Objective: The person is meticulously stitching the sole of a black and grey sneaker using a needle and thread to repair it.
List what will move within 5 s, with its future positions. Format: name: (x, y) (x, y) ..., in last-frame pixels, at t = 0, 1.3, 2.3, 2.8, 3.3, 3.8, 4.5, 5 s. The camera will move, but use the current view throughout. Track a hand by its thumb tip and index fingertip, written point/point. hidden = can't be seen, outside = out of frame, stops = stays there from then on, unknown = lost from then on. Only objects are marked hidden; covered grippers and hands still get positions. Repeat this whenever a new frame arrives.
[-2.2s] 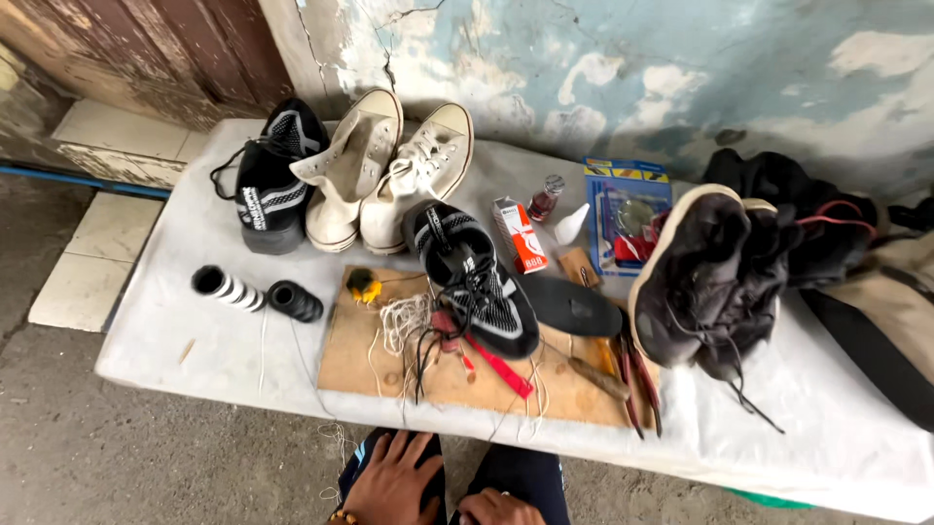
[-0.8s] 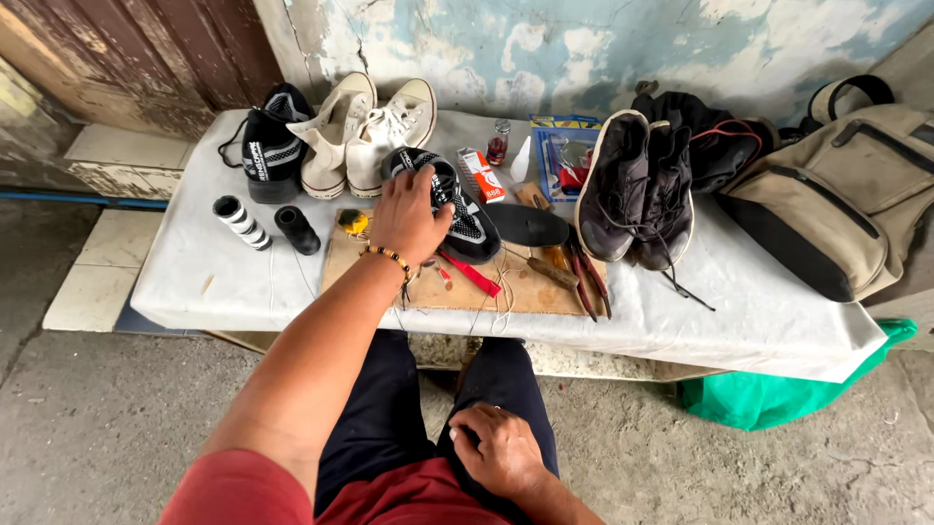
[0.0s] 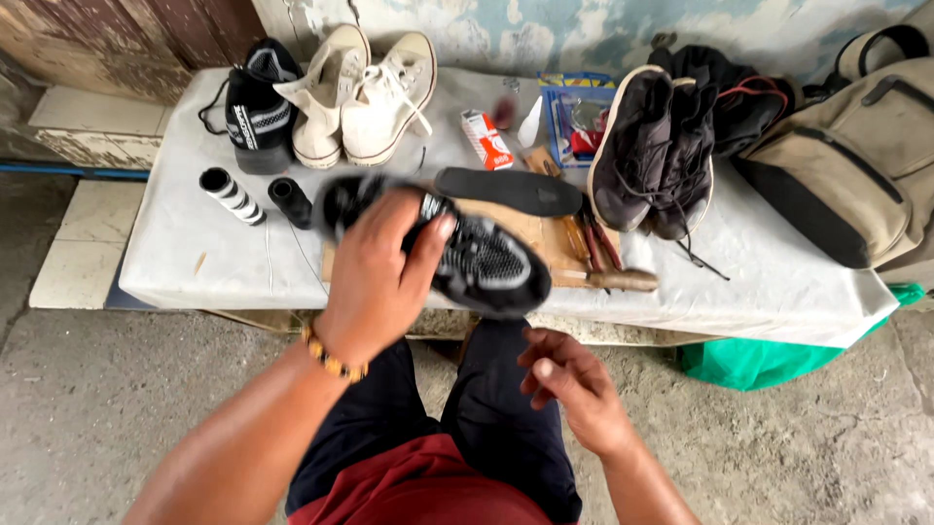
black and grey sneaker: (445, 251) (440, 362) (440, 368) (449, 379) (409, 373) (405, 372) (401, 379) (411, 382)
wooden-handled stitching awl: (619, 280) (546, 361) (580, 335) (563, 336) (554, 339) (549, 340) (570, 338) (547, 378)
left hand: (441, 220)/(424, 233) (433, 383)/(429, 382) (448, 363)/(443, 361) (428, 370)/(421, 374) (376, 370)/(378, 363) (410, 376)/(411, 372) (429, 365)/(427, 371) (414, 372)/(414, 373)
right hand: (543, 364)/(529, 335) (503, 395)/(500, 408) (521, 371)/(522, 379) (520, 376)/(529, 365) (399, 387)/(419, 325) (421, 369)/(404, 352) (408, 384)/(392, 362) (523, 373)/(507, 374)

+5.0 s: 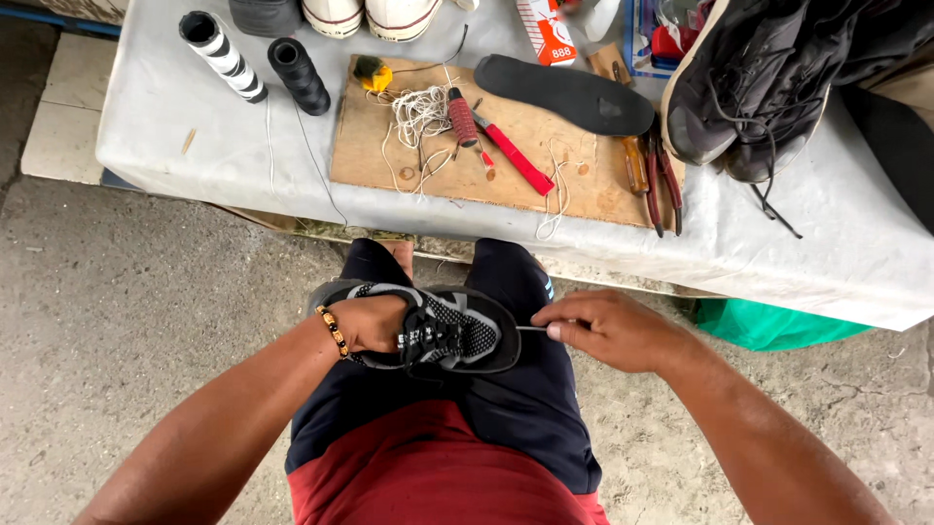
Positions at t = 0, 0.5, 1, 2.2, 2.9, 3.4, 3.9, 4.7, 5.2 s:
black and grey sneaker: (430, 330) (427, 328) (431, 308) (452, 310) (447, 308) (446, 308) (442, 307) stops
wooden-handled stitching awl: (572, 327) (562, 325) (568, 307) (574, 312) (582, 302) (585, 302) (593, 309) (663, 324) (561, 286)
left hand: (426, 301)/(425, 302) (428, 309)/(429, 307) (422, 304)/(426, 299) (419, 311)/(441, 295) (375, 297)/(384, 278) (418, 310)/(435, 281) (407, 312)/(426, 278) (413, 321)/(409, 319) (355, 301)/(336, 327)
right hand: (549, 320)/(530, 318) (545, 325)/(526, 317) (554, 311)/(543, 304) (535, 318)/(555, 318) (572, 300)/(558, 291) (574, 298)/(562, 291) (585, 305)/(565, 302) (667, 289)/(671, 206) (544, 291)/(540, 290)

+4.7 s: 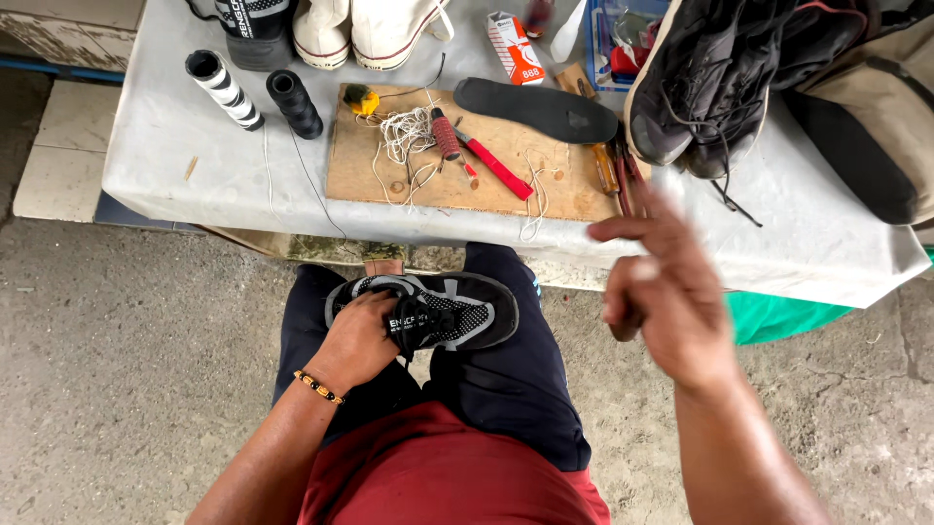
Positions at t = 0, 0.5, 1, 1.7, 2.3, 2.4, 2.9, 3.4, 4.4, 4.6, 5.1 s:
black and grey sneaker: (426, 312) (426, 307) (425, 317) (431, 315) (429, 316) (428, 315) (427, 314) (426, 314) (406, 316) (428, 302) (423, 306)
wooden-handled stitching awl: (630, 299) (543, 283) (558, 296) (522, 301) (517, 299) (516, 299) (583, 296) (552, 316) (525, 315) (555, 309) (576, 325)
black stitching thread: hidden (535, 240) (553, 242) (553, 248) (550, 249) (548, 249) (546, 246) (547, 237) stops
left hand: (406, 326)/(402, 325) (350, 305)/(334, 330) (380, 330)/(390, 314) (380, 295)/(356, 326) (368, 292)/(343, 330) (362, 289)/(337, 327) (367, 294)/(375, 302) (439, 299)/(458, 304) (432, 311)/(449, 307) (463, 311)/(474, 287) (460, 307)/(473, 286)
right hand: (630, 267)/(627, 195) (527, 289)/(523, 289) (524, 301)/(526, 270) (498, 302)/(526, 317) (499, 299)/(524, 318) (499, 299)/(523, 317) (544, 291)/(551, 289) (520, 322)/(518, 305) (500, 316)/(495, 293) (528, 305)/(527, 282) (571, 311)/(551, 304)

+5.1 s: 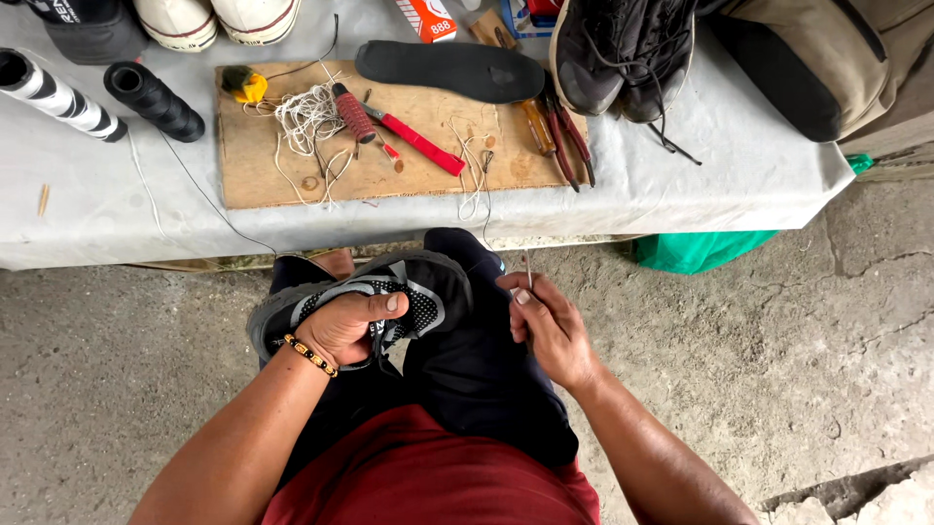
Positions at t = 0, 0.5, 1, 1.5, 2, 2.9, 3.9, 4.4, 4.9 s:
black and grey sneaker: (368, 309) (369, 316) (367, 321) (366, 324) (367, 326) (377, 326) (367, 314) stops
wooden-handled stitching awl: (531, 303) (527, 319) (524, 323) (522, 323) (521, 319) (503, 315) (508, 286) stops
left hand: (407, 303)/(419, 277) (413, 332)/(422, 303) (406, 345)/(420, 319) (407, 342)/(425, 313) (404, 351)/(423, 327) (417, 342)/(439, 328) (277, 358)/(283, 353) (300, 347)/(314, 330) (296, 333)/(310, 319)
right hand: (524, 291)/(502, 285) (523, 328)/(494, 294) (521, 329)/(491, 301) (529, 328)/(496, 305) (536, 329)/(493, 307) (510, 315)/(470, 305) (508, 289)/(485, 282) (506, 288)/(485, 282) (501, 287)/(477, 282)

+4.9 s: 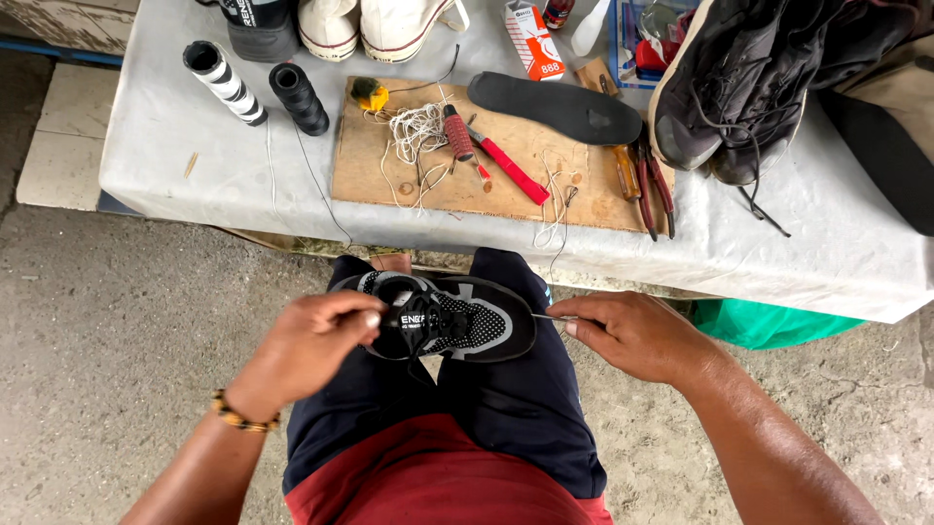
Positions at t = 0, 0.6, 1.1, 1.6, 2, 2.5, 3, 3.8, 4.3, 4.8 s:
black and grey sneaker: (441, 316) (435, 331) (438, 338) (434, 339) stops
wooden-handled stitching awl: (572, 319) (571, 321) (566, 321) (557, 320) (555, 322) (558, 318) (559, 314) (575, 367) (563, 341) (581, 358)
left hand: (370, 321)/(384, 310) (430, 344)/(436, 339) (432, 312)/(410, 334) (409, 308)/(394, 327) (394, 331)/(385, 346) (385, 341)/(381, 354) (380, 341)/(380, 351) (354, 354)/(363, 359) (370, 353)/(383, 354) (373, 327)/(392, 327)
right hand: (569, 318)/(544, 308) (570, 317)/(549, 311) (565, 319)/(545, 314) (558, 317)/(542, 318) (554, 319)/(534, 319) (533, 320)/(540, 325) (529, 320)/(577, 327) (550, 321)/(540, 346) (559, 338)/(545, 344) (564, 301)/(554, 316)

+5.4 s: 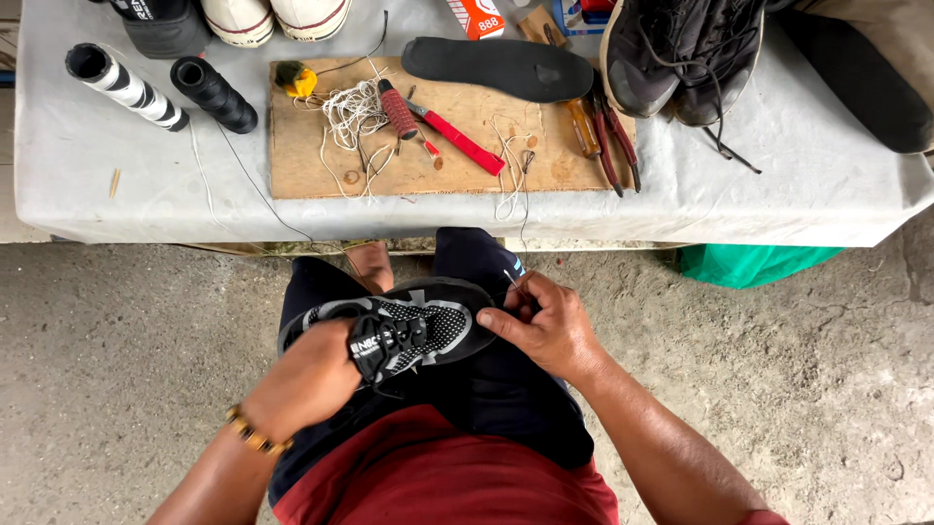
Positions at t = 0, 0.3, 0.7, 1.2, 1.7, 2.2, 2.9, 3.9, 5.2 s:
black and grey sneaker: (398, 330) (394, 332) (398, 330) (402, 330) (403, 330) (396, 308) (400, 344) stops
wooden-handled stitching awl: (527, 302) (526, 300) (537, 295) (538, 294) (545, 296) (621, 299) (546, 301) (520, 312) (562, 302)
black stitching thread: (525, 216) (249, 344) (525, 223) (526, 225) (525, 227) (681, 227) (502, 232) hidden hidden
left hand: (324, 348)/(352, 337) (217, 340)/(223, 331) (339, 370)/(339, 367) (362, 356)/(340, 339) (358, 373)/(329, 341) (331, 352)/(331, 355) (366, 354)/(342, 368) (355, 365)/(357, 332) (376, 312)/(401, 331)
right hand: (485, 312)/(507, 305) (490, 313)/(520, 315) (534, 302)/(516, 295) (536, 291)/(518, 289) (551, 298)/(530, 296) (678, 239)/(685, 161) (524, 304)/(515, 302) (484, 335)/(518, 321) (533, 305)/(534, 289)

